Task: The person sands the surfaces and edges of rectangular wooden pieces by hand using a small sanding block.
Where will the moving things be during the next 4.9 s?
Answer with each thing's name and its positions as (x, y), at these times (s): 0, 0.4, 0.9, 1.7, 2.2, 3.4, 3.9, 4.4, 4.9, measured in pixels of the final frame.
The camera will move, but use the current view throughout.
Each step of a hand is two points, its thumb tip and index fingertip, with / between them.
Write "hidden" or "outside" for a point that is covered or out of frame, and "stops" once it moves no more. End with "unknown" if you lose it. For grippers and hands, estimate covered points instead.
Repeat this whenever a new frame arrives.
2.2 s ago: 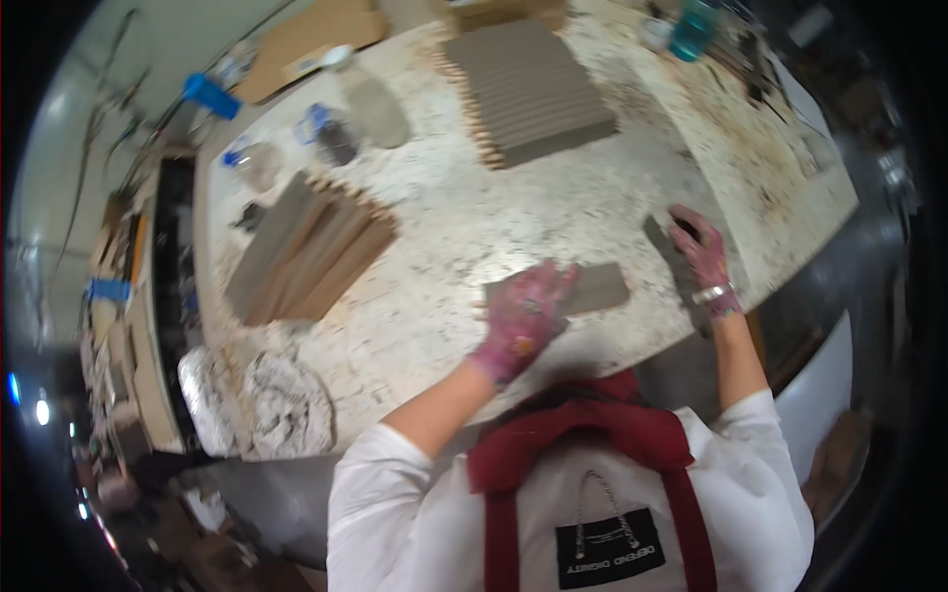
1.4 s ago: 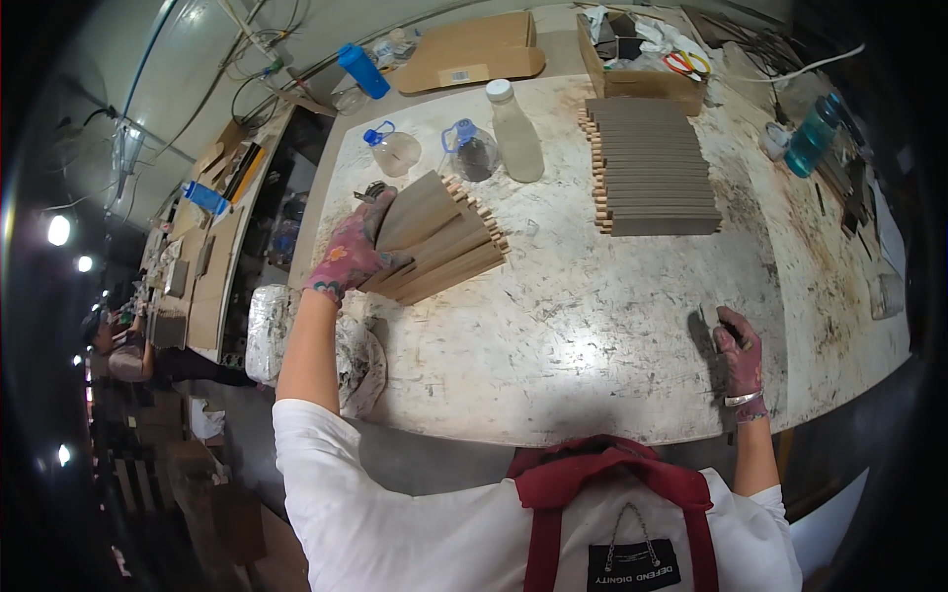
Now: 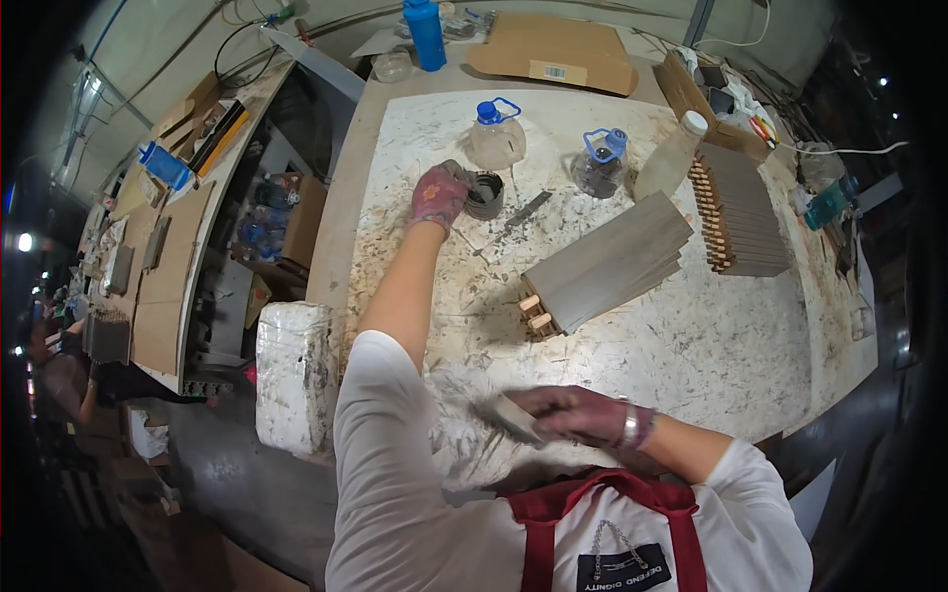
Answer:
small grey sanding block: (515, 417) (609, 145) (491, 151) (516, 158) (508, 151) (518, 152) (509, 168) (528, 166) (787, 267)
thin metal scraper blade: (471, 186) (473, 183) (457, 169) (453, 166) (466, 162) (462, 171) (466, 173) (465, 176) (495, 191)
left hand: (463, 180)/(454, 180) (463, 173)/(455, 173) (427, 162)/(437, 162) (423, 176)/(431, 172) (449, 181)/(457, 178) (447, 186)/(443, 178) (455, 183)/(448, 176) (459, 175)/(454, 169) (423, 184)/(445, 169)
right hand: (537, 425)/(509, 401) (652, 144)/(613, 143) (528, 156)/(488, 144) (518, 150)/(510, 154) (518, 143)/(502, 149) (517, 141)/(509, 142) (511, 166)/(502, 168) (512, 165)/(505, 156) (805, 288)/(787, 258)

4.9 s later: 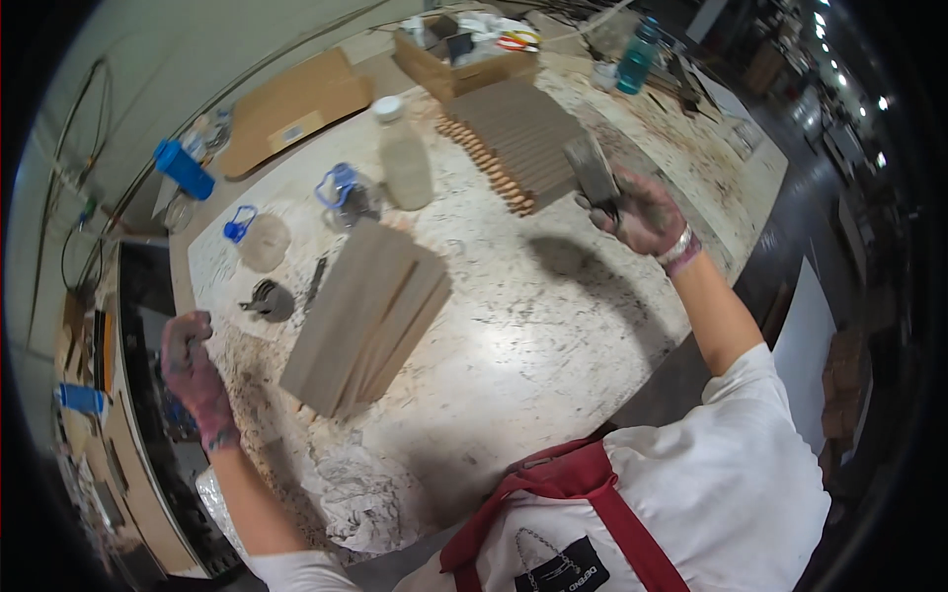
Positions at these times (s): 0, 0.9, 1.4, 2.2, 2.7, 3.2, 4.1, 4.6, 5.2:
small grey sanding block: (591, 170) (685, 233) (666, 225) (628, 221) (682, 245) (603, 313) (595, 309) (604, 206) (639, 198)
grey wooden slat with dowels: (560, 189) (577, 183) (593, 193) (621, 249) (615, 255) (608, 261) (599, 259) (607, 268) (613, 263)
left hand: (203, 339)/(208, 319) (534, 213)/(541, 179) (564, 218)/(559, 207) (615, 278)/(604, 241) (604, 266)/(594, 237) (589, 260)/(591, 236) (656, 299)/(635, 275) (601, 322)/(571, 281) (587, 310)/(572, 268)
right hand: (625, 178)/(587, 161) (700, 236)/(681, 225) (682, 224)/(660, 222) (636, 214)/(620, 212) (690, 247)/(674, 235) (617, 314)/(603, 308) (609, 297)/(588, 304) (608, 215)/(596, 197) (645, 195)/(639, 183)

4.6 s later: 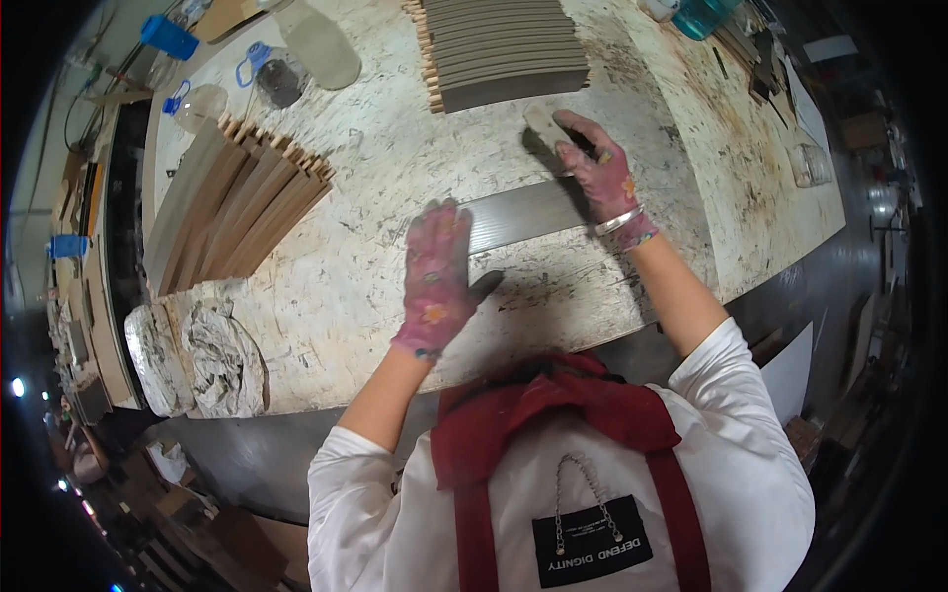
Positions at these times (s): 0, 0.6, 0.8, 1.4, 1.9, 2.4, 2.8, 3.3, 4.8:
small grey sanding block: (550, 133) (619, 142) (640, 138) (559, 167) (602, 218) (451, 198) (528, 192) (517, 158) (595, 202)
grey wooden slat with dowels: (518, 215) (519, 212) (515, 210) (532, 220) (503, 229) (500, 235) (498, 237) (504, 231) (465, 220)
left hand: (499, 273)/(472, 214) (480, 255)/(471, 199) (463, 237)/(469, 204) (519, 259)/(526, 204) (529, 263)/(547, 232) (553, 281)/(549, 243) (527, 297)/(530, 250) (502, 266)/(478, 208) (457, 260)/(439, 197)
right hand: (546, 147)/(546, 118) (627, 141)/(630, 124) (649, 156)/(644, 133) (571, 174)/(567, 156) (617, 233)/(609, 204) (471, 224)/(447, 207) (542, 211)/(531, 183) (521, 174)/(525, 144) (610, 211)/(606, 182)

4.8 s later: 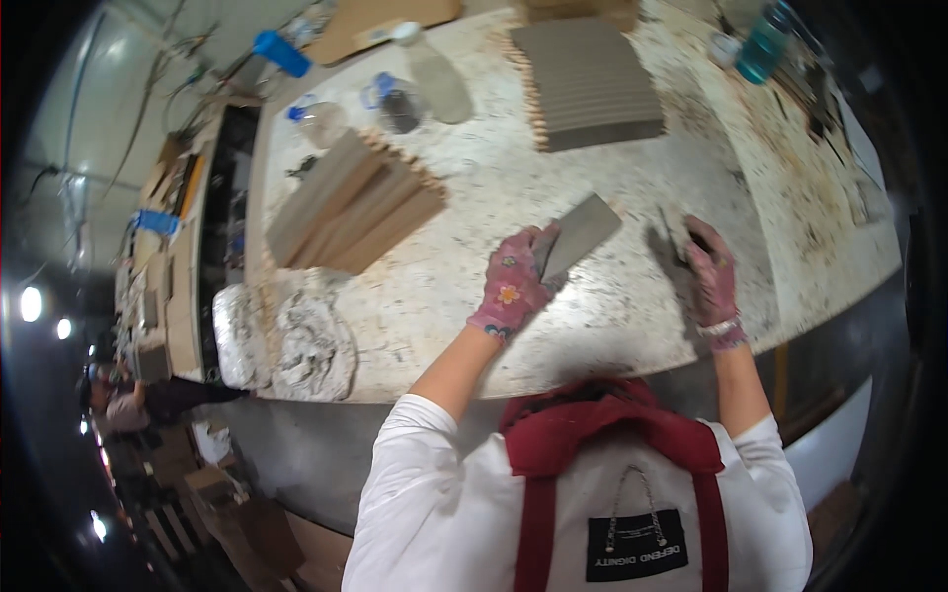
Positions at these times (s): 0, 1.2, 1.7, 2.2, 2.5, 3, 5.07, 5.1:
small grey sanding block: (675, 237) (712, 243) (699, 237) (707, 254) (708, 254) (682, 216) (631, 186) (628, 184)
grey wooden slat with dowels: (604, 135) (615, 138) (619, 153) (605, 131) (610, 152) (609, 232) (593, 245) (591, 246)
left hand: (556, 279)/(546, 221) (591, 160)/(594, 130) (600, 160)/(603, 137) (568, 134)/(573, 118) (571, 162)/(580, 145) (620, 257)/(634, 217) (588, 291)/(575, 234) (587, 292)/(574, 235)
right hand: (688, 244)/(686, 220) (728, 257)/(720, 238) (718, 252)/(707, 234) (723, 263)/(712, 246) (725, 262)/(714, 247) (689, 222)/(687, 209) (631, 188)/(634, 163) (614, 198)/(614, 171)

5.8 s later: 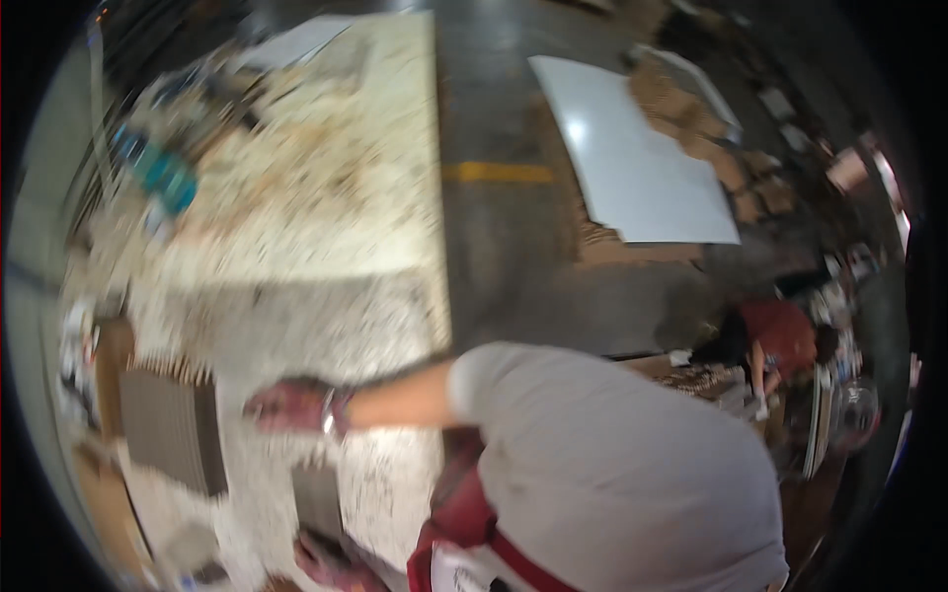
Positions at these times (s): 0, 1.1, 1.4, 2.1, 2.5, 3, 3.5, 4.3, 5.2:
small grey sanding block: hidden (323, 424) (366, 427) (310, 433) (358, 549) (323, 517) (369, 540) (297, 463) (290, 464)
grey wooden slat with dowels: (318, 511) (339, 489) (338, 498) (347, 492) (346, 483) (350, 483) (349, 469) (342, 513) (345, 515)
left hand: (332, 534)/(308, 533) (362, 474)/(321, 465) (362, 474)/(321, 466) (388, 460)/(353, 452) (394, 455)/(361, 452) (398, 453)/(365, 439) (398, 445)/(376, 436) (368, 517)/(327, 522) (313, 521)/(283, 521)
right hand: (265, 425)/(250, 411) (335, 432)/(319, 409) (373, 428)/(354, 407) (327, 441)/(302, 437) (363, 532)/(350, 545) (327, 501)/(314, 513) (365, 526)/(359, 544) (309, 469)/(287, 455) (299, 474)/(279, 451)

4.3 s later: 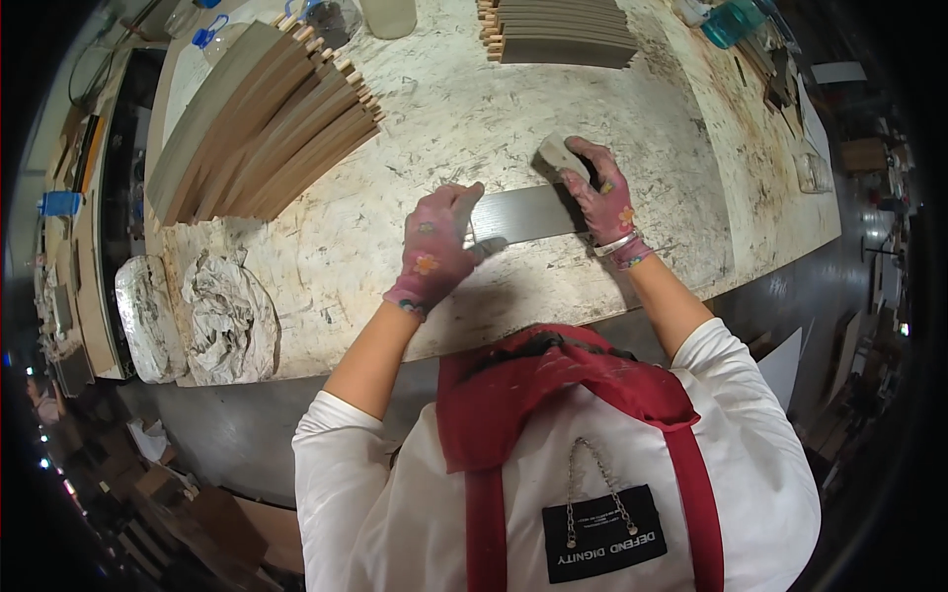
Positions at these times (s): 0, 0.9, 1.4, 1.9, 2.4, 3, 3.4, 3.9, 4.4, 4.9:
small grey sanding block: (564, 160) (567, 152) (483, 166) (607, 130) (594, 137) (596, 141) (599, 143) (611, 150) (592, 168) (636, 151)
grey wooden slat with dowels: (521, 215) (522, 219) (550, 208) (545, 208) (558, 206) (541, 211) (541, 211) (526, 229) (402, 226) (348, 196)
left hand: (503, 244)/(479, 192) (486, 174)/(478, 135) (478, 195)/(464, 157) (474, 217)/(482, 184) (522, 268)/(529, 211) (464, 259)/(449, 201) (488, 267)/(469, 206) (486, 269)/(480, 216) (419, 253)/(402, 196) (429, 209)/(427, 172)
right hand: (562, 174)/(571, 147) (566, 164)/(574, 139) (501, 180)/(504, 145) (610, 145)/(612, 125) (591, 149)/(599, 128) (594, 147)/(603, 126) (597, 146)/(607, 125) (620, 147)/(616, 129) (606, 166)/(597, 146) (648, 159)/(640, 141)

